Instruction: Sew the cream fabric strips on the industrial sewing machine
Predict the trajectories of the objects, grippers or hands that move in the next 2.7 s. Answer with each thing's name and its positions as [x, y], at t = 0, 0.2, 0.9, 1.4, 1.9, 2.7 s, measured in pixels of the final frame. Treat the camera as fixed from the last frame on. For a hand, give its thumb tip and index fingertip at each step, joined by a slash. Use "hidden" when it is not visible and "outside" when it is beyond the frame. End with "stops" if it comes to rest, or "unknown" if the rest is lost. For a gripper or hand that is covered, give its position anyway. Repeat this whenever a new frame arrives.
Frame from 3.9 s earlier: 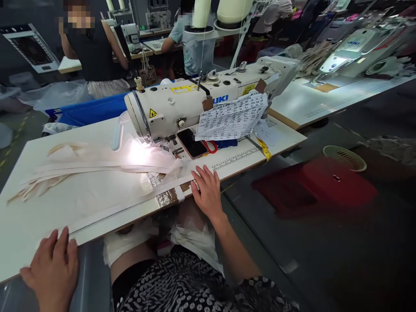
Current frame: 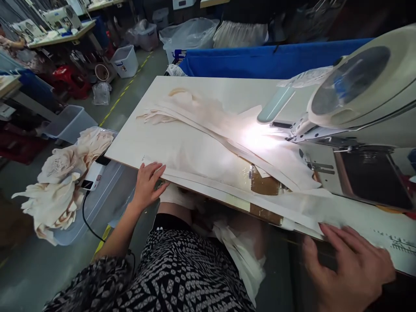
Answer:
cream fabric strip: [214, 185] [203, 196] [187, 198] hidden hidden hidden
cream fabric strip: hidden hidden [228, 235] [243, 242] [258, 242] [240, 247]
left hand: [165, 180]/[166, 168] [143, 178]/[145, 174] [189, 210]/[194, 204] [245, 236]/[246, 241] [256, 262]/[250, 246] [204, 220]/[201, 226]
right hand: [311, 234]/[319, 223] [288, 242]/[287, 238] [238, 249]/[237, 252] [251, 248]/[252, 238] [270, 248]/[275, 230] [291, 269]/[292, 278]

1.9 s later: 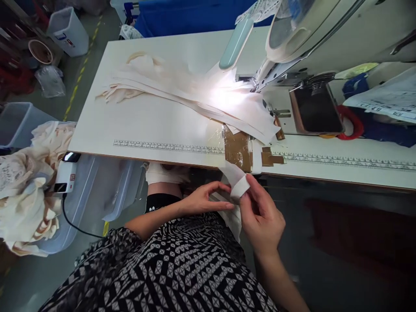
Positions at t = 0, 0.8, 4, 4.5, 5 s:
cream fabric strip: [234, 191] [218, 199] [198, 143] [202, 143] [199, 137]
left hand: [234, 206]/[229, 196] [186, 186]/[185, 193] unknown
right hand: [244, 192]/[246, 176] [260, 202]/[263, 210] [289, 172]/[292, 155] [301, 167]/[305, 153] [295, 158]/[297, 158]

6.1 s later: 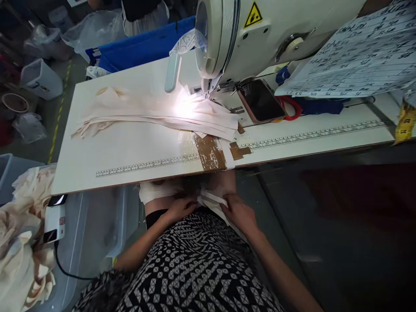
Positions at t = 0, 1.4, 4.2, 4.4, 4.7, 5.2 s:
cream fabric strip: [213, 202] [191, 188] [176, 158] [175, 157] [175, 161] [183, 144]
left hand: [196, 205]/[199, 204] [123, 186]/[126, 189] unknown
right hand: [223, 203]/[223, 199] [268, 185]/[263, 179] [254, 155]/[250, 142] [257, 154]/[251, 143] [250, 161]/[252, 147] [256, 158]/[250, 156]

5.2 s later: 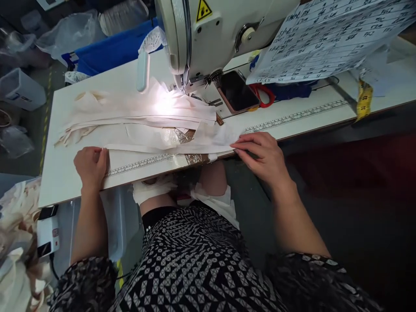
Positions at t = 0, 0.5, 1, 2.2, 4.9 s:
cream fabric strip: hidden hidden [207, 197] [185, 183] [173, 159]
left hand: [104, 148]/[101, 152] [161, 190]/[165, 184] [203, 195]/[204, 202] [118, 195]/[122, 195] [110, 182]/[107, 172]
right hand: [234, 148]/[230, 146] [218, 186]/[216, 184] [209, 200]/[213, 205] [218, 167]/[223, 171] [225, 154]/[220, 140]

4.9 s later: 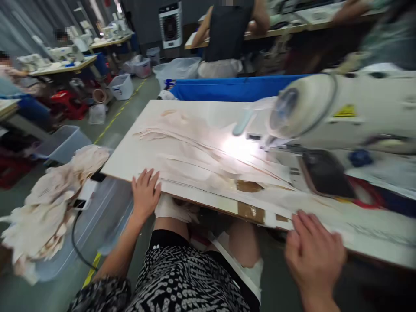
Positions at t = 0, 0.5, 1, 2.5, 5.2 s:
cream fabric strip: [211, 194] [203, 187] [211, 190] [218, 177] [218, 177]
cream fabric strip: hidden hidden hidden [232, 243] [202, 195]
left hand: [155, 184]/[155, 174] [156, 189]/[157, 175] [154, 179]/[151, 179] [228, 232]/[227, 249] [156, 187]/[157, 175]
right hand: [284, 227]/[283, 209] [297, 229]/[291, 211] [304, 238]/[295, 225] [237, 252]/[233, 255] [282, 225]/[280, 207]

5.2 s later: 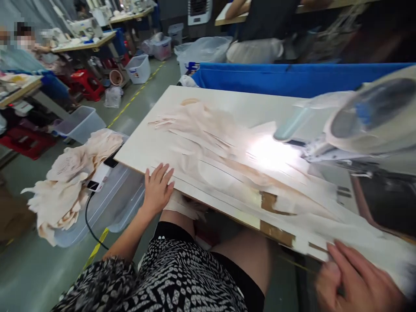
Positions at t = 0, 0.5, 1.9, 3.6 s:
cream fabric strip: [228, 205] [233, 204] [269, 200] [174, 167]
bundle of cream fabric strips: [181, 206] [181, 206] [181, 206] [152, 208]
left hand: [172, 183]/[175, 170] [172, 182]/[174, 169] [191, 163]/[193, 161] [122, 196]/[129, 192]
right hand: [327, 260]/[333, 241] [342, 269]/[343, 249] outside/[405, 273] unknown

